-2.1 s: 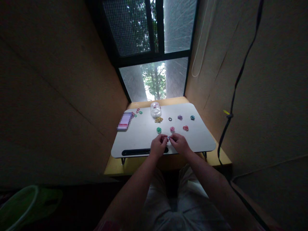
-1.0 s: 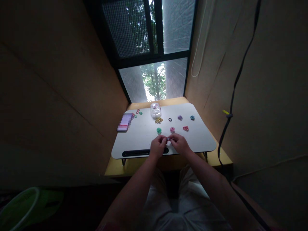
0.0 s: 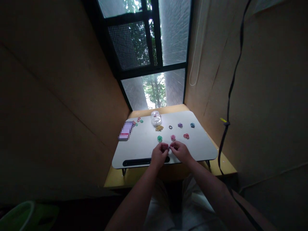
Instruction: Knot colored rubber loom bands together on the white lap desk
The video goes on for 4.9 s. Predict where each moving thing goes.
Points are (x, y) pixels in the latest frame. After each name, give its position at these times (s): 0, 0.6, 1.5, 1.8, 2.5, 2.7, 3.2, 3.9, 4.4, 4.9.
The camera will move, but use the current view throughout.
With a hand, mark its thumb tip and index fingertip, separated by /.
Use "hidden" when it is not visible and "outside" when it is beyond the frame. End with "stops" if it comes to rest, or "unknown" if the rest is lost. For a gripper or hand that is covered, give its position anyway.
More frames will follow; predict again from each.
blue loom band: (169, 148) (170, 147) (170, 149) (169, 148) (172, 147) (174, 148) (193, 139) (196, 131) (196, 122) (195, 119)
left hand: (168, 150)/(168, 146) (168, 149)/(168, 148) (167, 150)/(167, 149) (168, 150)/(167, 149) (168, 149)/(167, 149) (168, 150)/(167, 149) (169, 151)/(169, 152) stops
right hand: (171, 147)/(170, 148) (172, 148)/(171, 149) (172, 149)/(172, 150) (172, 148)/(172, 150) (172, 147)/(172, 149) (175, 147)/(175, 148) (192, 138)/(193, 139) (196, 133)/(196, 131) (196, 122)/(196, 122) (196, 120)/(194, 120)

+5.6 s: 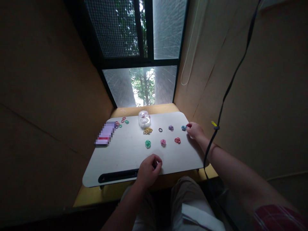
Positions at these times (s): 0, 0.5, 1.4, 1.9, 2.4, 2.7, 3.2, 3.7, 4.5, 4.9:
blue loom band: (187, 126) (185, 127) (182, 131) stops
green loom band: (120, 126) (120, 126) (120, 126) (120, 126) (125, 136) (128, 143) (133, 150) (142, 152) (160, 156) (160, 156)
left hand: (160, 163)/(160, 163) (160, 163)/(160, 163) (139, 147)/(139, 146) (131, 132)/(126, 127) (127, 135)/(128, 133) (129, 143)/(129, 138) (132, 150)/(132, 148) (139, 151)/(140, 151) (158, 157)/(158, 155) (157, 157)/(158, 155)
right hand: (187, 129)/(186, 128) (183, 128)/(183, 126) (164, 156)/(171, 160) (165, 157)/(171, 161) (165, 156)/(170, 161) (165, 156)/(169, 162) (163, 157)/(166, 161) (161, 156)/(164, 160) (162, 155)/(162, 156) (162, 155)/(162, 156)

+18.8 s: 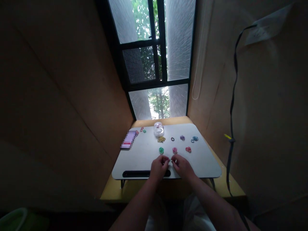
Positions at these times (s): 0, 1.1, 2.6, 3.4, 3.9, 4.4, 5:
green loom band: (170, 160) (158, 149) (161, 149) (158, 152) stops
left hand: (168, 160)/(168, 161) (158, 148)/(158, 147) (163, 152)/(164, 149) (160, 155)/(157, 146) (156, 155)/(157, 148) (152, 151)/(153, 147) (151, 141)/(150, 136)
right hand: (174, 162)/(172, 162) (172, 160)/(172, 162) (172, 160)/(173, 163) (175, 162)/(173, 163) (176, 161)/(177, 165) (177, 161)/(178, 164) (176, 163)/(178, 167)

